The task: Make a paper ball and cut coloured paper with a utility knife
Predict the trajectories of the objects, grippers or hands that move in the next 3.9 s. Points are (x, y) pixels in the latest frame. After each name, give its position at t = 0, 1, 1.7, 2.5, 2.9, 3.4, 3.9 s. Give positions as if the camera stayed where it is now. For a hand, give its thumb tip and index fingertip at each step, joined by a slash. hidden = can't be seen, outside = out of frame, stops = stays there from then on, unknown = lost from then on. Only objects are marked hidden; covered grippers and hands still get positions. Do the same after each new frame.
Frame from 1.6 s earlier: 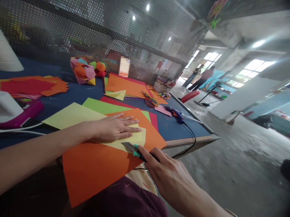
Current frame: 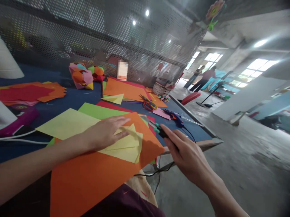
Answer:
green and black utility knife: (159, 130) (171, 122) stops
large pale yellow paper sheet: (79, 125) (100, 136) (92, 114) (87, 129) (88, 128) (100, 142) (97, 127)
folded yellow paper triangle: (127, 140) (113, 94) (116, 95) stops
small pale yellow paper square: hidden hidden (114, 117) (74, 100) (54, 92) stops
left hand: (129, 134)/(130, 125) (118, 91)/(114, 89) (138, 124)/(145, 123) (127, 147)/(130, 141) (126, 144)/(128, 141) (116, 138)/(119, 124) (131, 158)/(131, 141)
right hand: (166, 139)/(158, 126) (125, 144)/(126, 128) (127, 116)/(127, 118) unknown

